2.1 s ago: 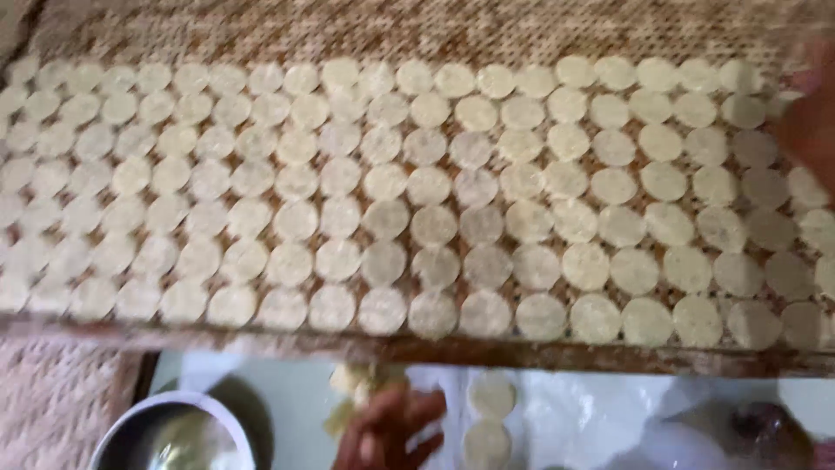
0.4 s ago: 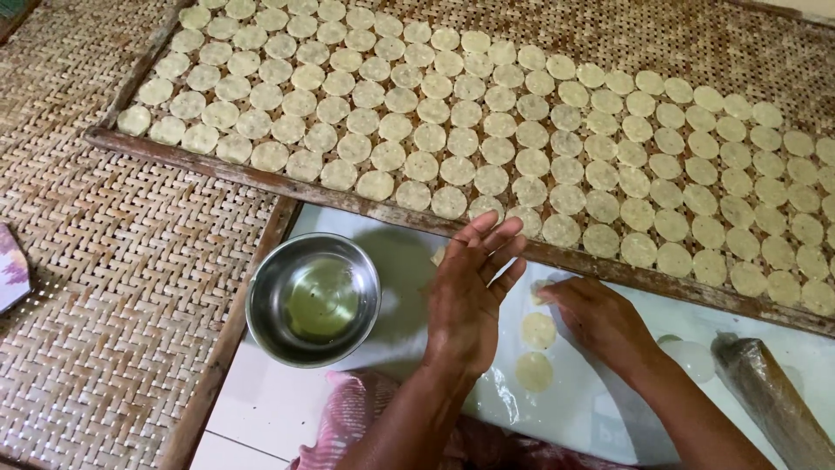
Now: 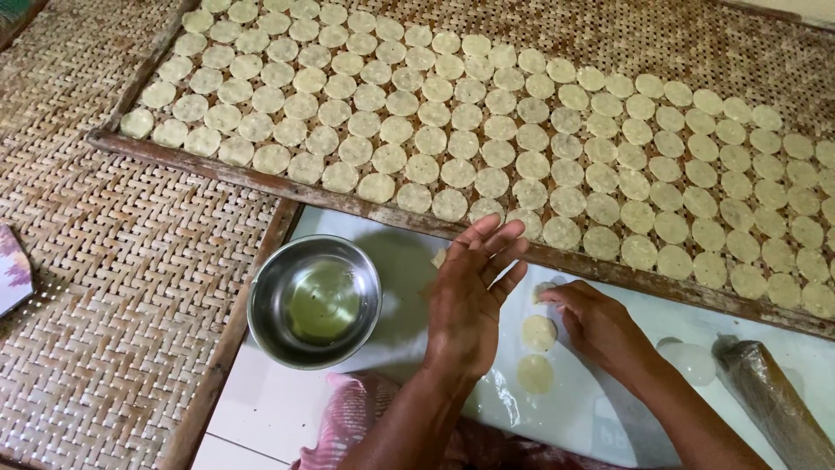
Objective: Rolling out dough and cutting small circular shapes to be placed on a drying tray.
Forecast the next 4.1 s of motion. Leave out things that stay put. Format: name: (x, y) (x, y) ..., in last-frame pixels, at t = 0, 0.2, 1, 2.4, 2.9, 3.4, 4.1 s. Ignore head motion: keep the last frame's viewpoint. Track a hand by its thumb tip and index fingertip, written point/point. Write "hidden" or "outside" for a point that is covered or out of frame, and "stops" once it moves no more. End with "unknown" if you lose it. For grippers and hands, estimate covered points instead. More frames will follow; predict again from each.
thin round dough disc: (543, 292) (542, 298) (552, 310) (806, 87) (793, 107) (777, 129) (571, 319)
right hand: (566, 310)/(543, 298) (556, 314)/(543, 299) (565, 312)/(559, 304) (827, 99)/outside (829, 125)/outside (807, 139)/(823, 90) (619, 325)/(572, 277)

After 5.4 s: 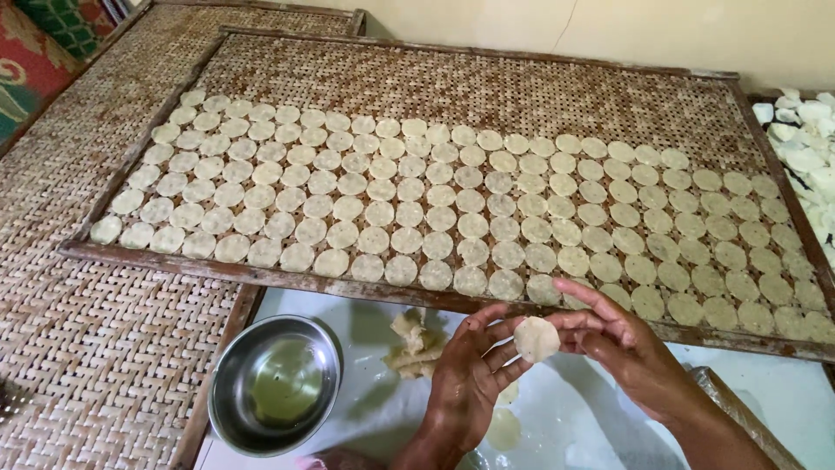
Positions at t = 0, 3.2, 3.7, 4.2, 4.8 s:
thin round dough disc: (536, 339) (699, 124) (690, 139) stops
right hand: (575, 339)/(559, 285) (739, 131)/(750, 106) (729, 150)/(744, 122) unknown

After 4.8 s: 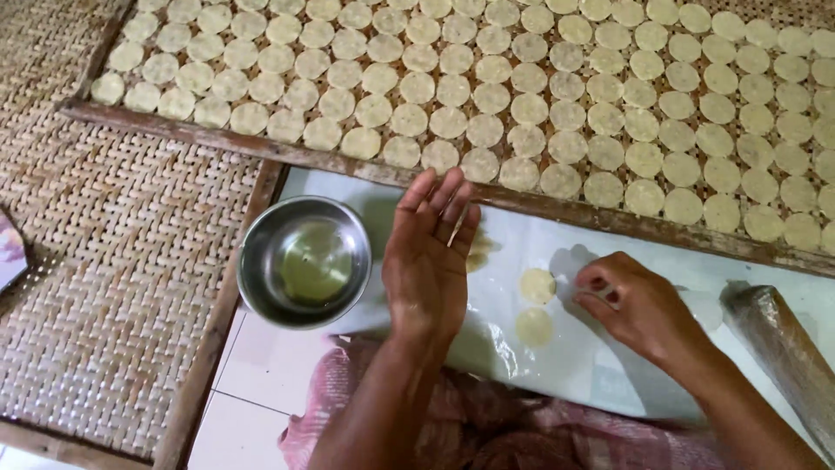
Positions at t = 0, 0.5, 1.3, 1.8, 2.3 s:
thin round dough disc: (536, 285) (536, 285) (533, 298) (549, 278) (543, 233)
left hand: (418, 207)/(430, 174) (409, 220)/(421, 183) (462, 242)/(476, 216) (494, 260)/(513, 255) (478, 240)/(501, 213)
right hand: (582, 304)/(587, 291) (563, 283)/(547, 265) (555, 288)/(542, 280) (571, 300)/(555, 262) (575, 305)/(542, 276)

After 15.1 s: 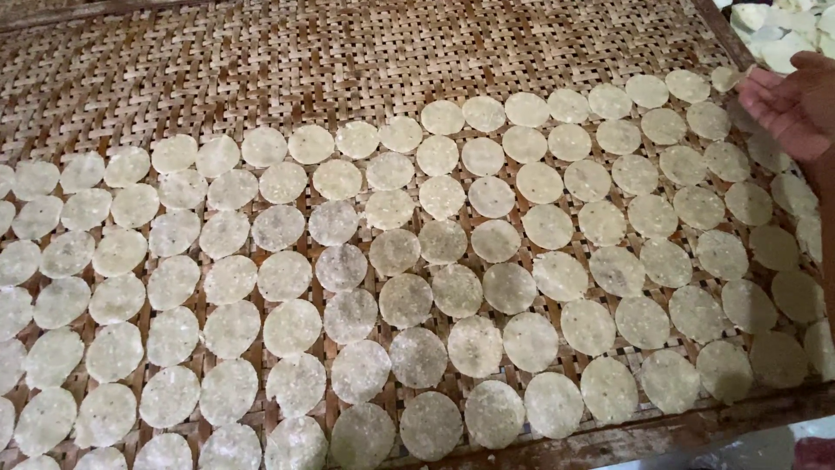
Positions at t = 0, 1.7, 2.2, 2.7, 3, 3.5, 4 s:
thin round dough disc: (725, 80) (709, 113) stops
right hand: (784, 75)/(784, 62) (773, 105)/(755, 84) (765, 123)/(780, 62) unknown

